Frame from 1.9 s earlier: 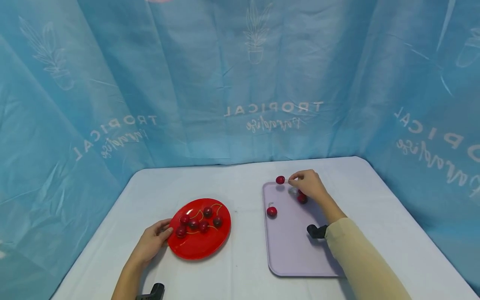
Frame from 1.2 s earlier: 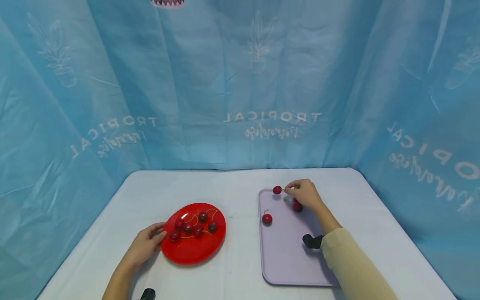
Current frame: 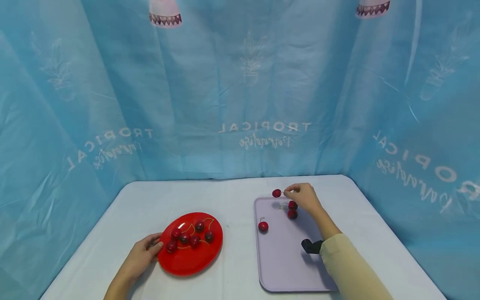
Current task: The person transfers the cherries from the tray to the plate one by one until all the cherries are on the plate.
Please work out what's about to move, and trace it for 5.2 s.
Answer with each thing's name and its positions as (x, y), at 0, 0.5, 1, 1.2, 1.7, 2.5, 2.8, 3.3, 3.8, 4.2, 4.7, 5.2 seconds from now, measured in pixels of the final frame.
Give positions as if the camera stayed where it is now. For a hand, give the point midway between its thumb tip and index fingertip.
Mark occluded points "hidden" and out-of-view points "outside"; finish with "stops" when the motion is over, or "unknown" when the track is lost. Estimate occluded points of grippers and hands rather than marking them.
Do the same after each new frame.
single red cherry: (277, 193) (272, 194) (269, 195) (267, 196) (258, 196) (249, 201) (244, 205) (237, 208) (235, 211) (234, 212) (231, 213) (226, 213)
right hand: (286, 193) (282, 194) (278, 194) (276, 195) (269, 195) (259, 201) (254, 204) (247, 207) (245, 209) (244, 211) (240, 211) (235, 211)

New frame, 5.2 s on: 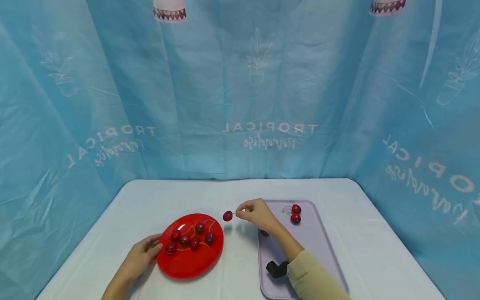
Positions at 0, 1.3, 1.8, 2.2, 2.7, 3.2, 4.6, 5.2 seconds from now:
single red cherry: (227, 216) (212, 225) (205, 231) (201, 231) (201, 233) stops
right hand: (237, 214) (220, 222) (214, 227) (211, 226) (212, 229) (217, 225) (235, 214) (245, 210)

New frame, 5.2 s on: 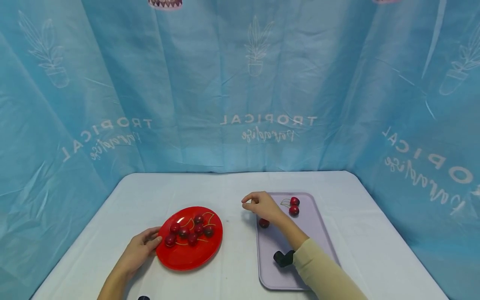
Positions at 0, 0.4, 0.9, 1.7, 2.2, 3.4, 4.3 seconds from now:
single red cherry: (264, 223) (264, 223) (264, 223) (264, 223) (261, 223) (248, 221) (234, 220)
right hand: (244, 204) (250, 203) (258, 205) (264, 215) (264, 218) (257, 214) (244, 214)

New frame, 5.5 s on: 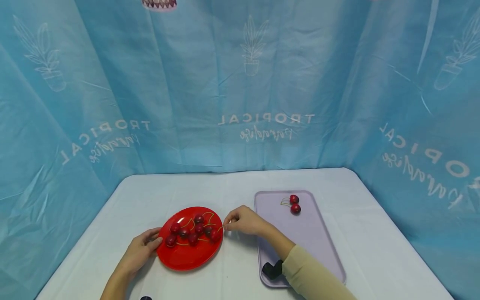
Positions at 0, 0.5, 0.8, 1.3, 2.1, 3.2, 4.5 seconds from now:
right hand: (225, 228) (237, 222) (244, 218) (253, 213) (268, 209) (291, 204) (295, 206)

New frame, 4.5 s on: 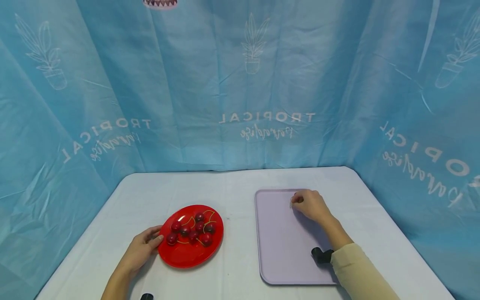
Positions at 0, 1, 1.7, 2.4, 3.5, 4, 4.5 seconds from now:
pair of joined red cherries: (299, 200) (279, 202) (263, 208) (246, 214) (212, 233) (201, 239) (193, 245)
right hand: (295, 204) (282, 195) (265, 199) (246, 205) (210, 222) (199, 228) (189, 233)

